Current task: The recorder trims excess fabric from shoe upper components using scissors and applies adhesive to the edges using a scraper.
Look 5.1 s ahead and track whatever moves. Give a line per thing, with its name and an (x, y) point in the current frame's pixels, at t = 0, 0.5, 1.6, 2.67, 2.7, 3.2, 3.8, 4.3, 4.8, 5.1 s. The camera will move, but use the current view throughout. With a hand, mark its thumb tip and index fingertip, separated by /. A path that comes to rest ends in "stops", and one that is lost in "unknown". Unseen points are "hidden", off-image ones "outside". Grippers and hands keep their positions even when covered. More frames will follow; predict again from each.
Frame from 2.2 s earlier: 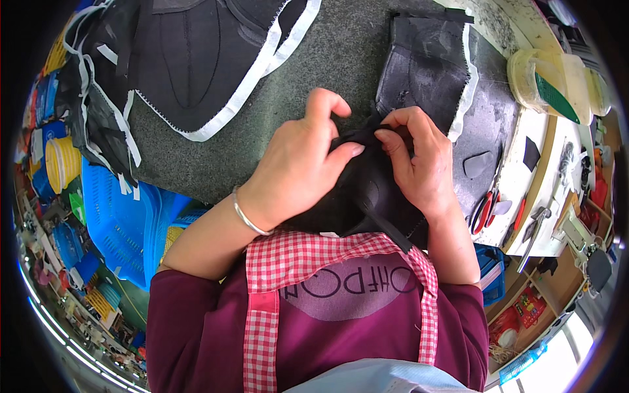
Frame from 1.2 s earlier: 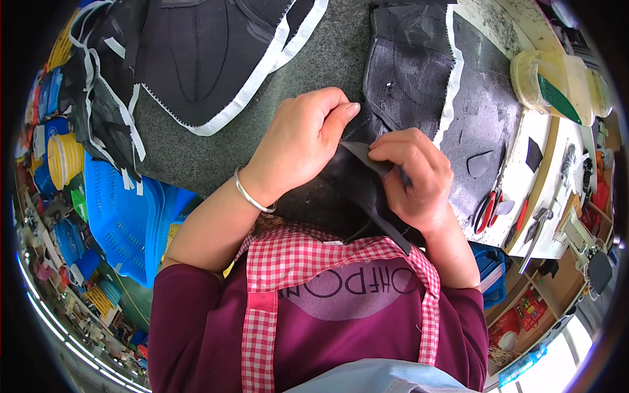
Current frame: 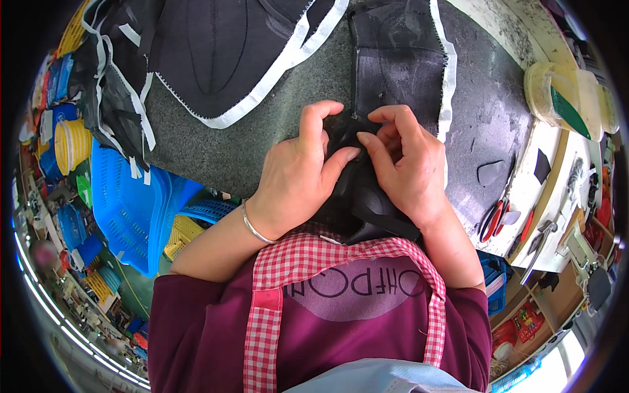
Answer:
black shoe upper with white trim: (393, 123) (393, 128) (395, 126) (387, 137) (386, 138) (385, 141) (390, 133) stops
left hand: (346, 150)/(336, 108) (340, 154)/(357, 132) (354, 113)/(347, 108) (326, 181)/(320, 160) (324, 180)/(321, 157) (318, 185)/(323, 154) (322, 159)/(306, 165) (317, 162)/(297, 171) (320, 178)/(335, 151) (322, 178)/(343, 146)
right hand: (368, 138)/(380, 121) (380, 158)/(382, 142) (363, 195)/(365, 186) (358, 150)/(356, 137) (357, 151)/(356, 138) (344, 156)/(344, 142) (360, 147)/(373, 129) (350, 136)/(363, 125) (358, 131)/(369, 124) (363, 125)/(369, 117)

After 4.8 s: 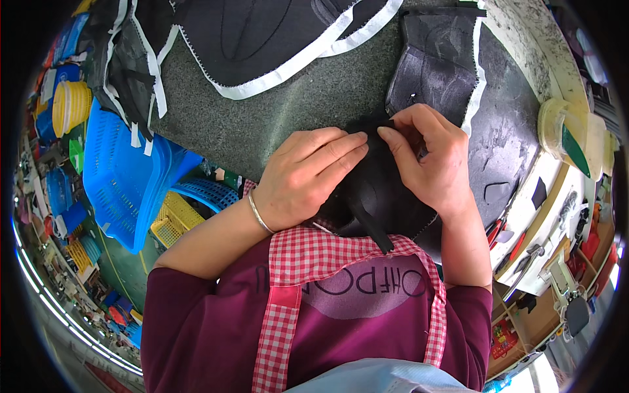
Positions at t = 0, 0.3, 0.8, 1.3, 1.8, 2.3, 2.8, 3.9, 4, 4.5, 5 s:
black shoe upper with white trim: (413, 142) (414, 139) (423, 129) (428, 133) (461, 125) (452, 133) (453, 138) (446, 142) (446, 133) (448, 141) (454, 138)
green glue scraper brush: (575, 150) (575, 150) (575, 150) (575, 150) (571, 142) (574, 145) (517, 146) (467, 143) (451, 158) (467, 147) (508, 163)
left hand: (342, 172)/(362, 148) (344, 173)/(370, 144) (349, 158)/(384, 127) (343, 125)/(417, 88) (399, 125)/(445, 102) (378, 142)/(425, 125) (360, 154)/(360, 154) (386, 153)/(402, 134) (384, 155)/(403, 134) (375, 136)/(401, 113) (385, 102)/(433, 91)
right hand: (388, 133)/(400, 127) (393, 127)/(400, 121) (416, 148)/(418, 134) (512, 225)/(521, 223) (566, 138)/(565, 141) (569, 141)/(565, 144) (525, 145)/(520, 137) (457, 146)/(465, 142) (440, 161)/(449, 157) (458, 145)/(459, 141) (487, 169)/(491, 159)

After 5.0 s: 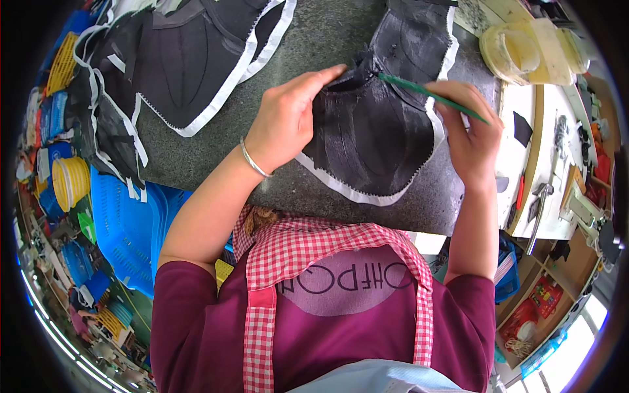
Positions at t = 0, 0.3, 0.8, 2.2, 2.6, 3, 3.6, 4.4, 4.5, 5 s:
black shoe upper with white trim: (388, 103) (381, 103) (376, 102) (114, 18) stops
black shoe upper with white trim: (187, 49) (187, 49) (187, 49) (187, 49) (187, 49) (187, 49) (187, 49) outside (324, 24) (388, 137)
green glue scraper brush: (429, 95) (418, 192) (385, 171) (502, 154) (547, 149) (548, 133) (524, 59) (532, 64) (532, 70) (474, 57)
red-handled scissors: (483, 179) (483, 179) (483, 179) (497, 173) (523, 173) stops
small black rubber patch: (460, 138) (460, 138) (460, 138) (469, 157) (476, 163) (476, 163) hidden hidden hidden hidden
left hand: (307, 98)/(342, 70) (300, 90)/(331, 57) (319, 79)/(338, 55) (429, 247)/(456, 240) (438, 160)/(455, 117) (455, 208)/(466, 201) (443, 218)/(471, 196) outside outside (386, 125)/(410, 84)
right hand: (431, 118)/(425, 105) (426, 188)/(424, 177) (405, 167)/(402, 164) (511, 164)/(509, 157) (546, 163)/(546, 157) (556, 148)/(553, 141) (524, 60)/(526, 63) (539, 70)/(533, 70) (537, 73)/(533, 73) (480, 54)/(479, 57)

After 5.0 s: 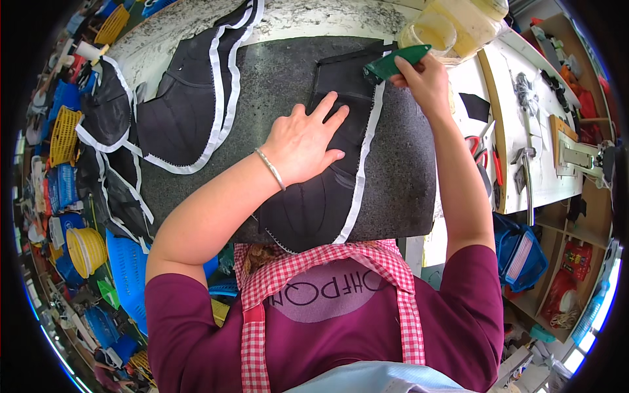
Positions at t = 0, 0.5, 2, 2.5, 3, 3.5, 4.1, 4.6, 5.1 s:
black shoe upper with white trim: (329, 162) (331, 163) (354, 135) (353, 137) (356, 138) (355, 131) (352, 135) (357, 122) (353, 127)
green glue scraper brush: (397, 62) (391, 113) (452, 38) (367, 42) (362, 96) (449, 40) (366, 92) (339, 143) (344, 125)
left hand: (334, 153)/(344, 110) (329, 135)/(341, 110) (333, 125)/(335, 103) (330, 133)/(331, 108) (331, 128)/(317, 104) (261, 161)/(270, 156) (297, 134)/(310, 137) (311, 164)/(318, 147) (313, 166)/(321, 143)
right hand: (403, 56)/(405, 59) (392, 115)/(395, 113) (452, 34)/(454, 41) (371, 38)/(378, 42) (372, 95)/(373, 90) (448, 38)/(455, 46) (365, 93)/(368, 96) (342, 141)/(343, 136) (347, 131)/(346, 124)

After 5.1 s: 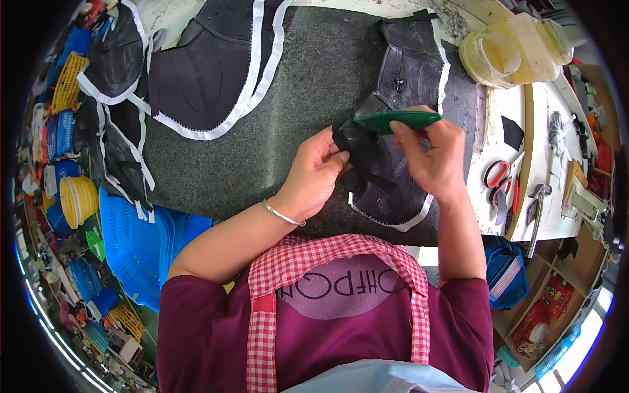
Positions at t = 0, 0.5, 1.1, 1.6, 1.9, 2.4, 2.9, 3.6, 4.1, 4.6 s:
black shoe upper with white trim: (398, 123) (398, 119) (227, 6) hidden hidden hidden hidden hidden hidden hidden
black shoe upper with white trim: (206, 57) (206, 57) (206, 57) (206, 57) (236, 27) (388, 134) (404, 130) (383, 146) (407, 122) (406, 142)
green glue scraper brush: (396, 121) (431, 126) (514, 106) (506, 64) (513, 70) (510, 80) (524, 83) (428, 58) (455, 112) (530, 80)
left hand: (348, 155)/(362, 131) (338, 109)/(364, 89) outside (211, 6)/outside (227, 12)/(213, 0) (362, 71)/(383, 26) (374, 108)/(432, 64) (370, 123)/(377, 79) (385, 75)/(389, 40) (396, 93)/(415, 61)
right hand: (398, 128)/(398, 120) (425, 149)/(424, 138) (522, 120)/(516, 123) (507, 63)/(512, 70) (519, 72)/(515, 75) (518, 80)/(513, 81) (539, 93)/(531, 91) (438, 57)/(439, 59) (459, 119)/(456, 116) (526, 88)/(526, 89)

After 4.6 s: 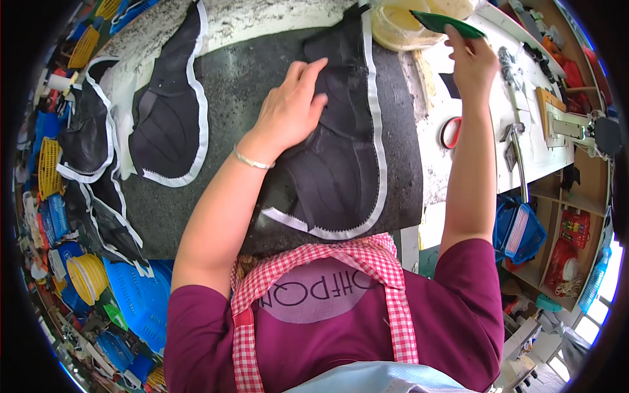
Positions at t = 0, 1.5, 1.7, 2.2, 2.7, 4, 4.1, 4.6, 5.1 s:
black shoe upper with white trim: (334, 138) (337, 138) (330, 126) (337, 123) (338, 115) (321, 108) (325, 110) (312, 90) (311, 96)
green glue scraper brush: (447, 25) (337, 87) (367, 152) (343, 77) (321, 134) (357, 176) (373, 113) (381, 155) (424, 21)
left hand: (317, 96)/(322, 59) (295, 146)/(284, 113) (291, 119)/(281, 96) (264, 129)/(290, 155) (294, 165)/(300, 145) (264, 124)/(276, 97) (265, 121)/(275, 97) (260, 121)/(266, 90) (260, 121)/(260, 92)
right hand: (446, 34)/(448, 36) (341, 88)/(346, 90) (370, 145)/(376, 144) (341, 79)/(345, 82) (325, 137)/(321, 132) (364, 164)/(357, 158) (374, 123)/(366, 113) (378, 166)/(373, 160) (423, 23)/(434, 29)

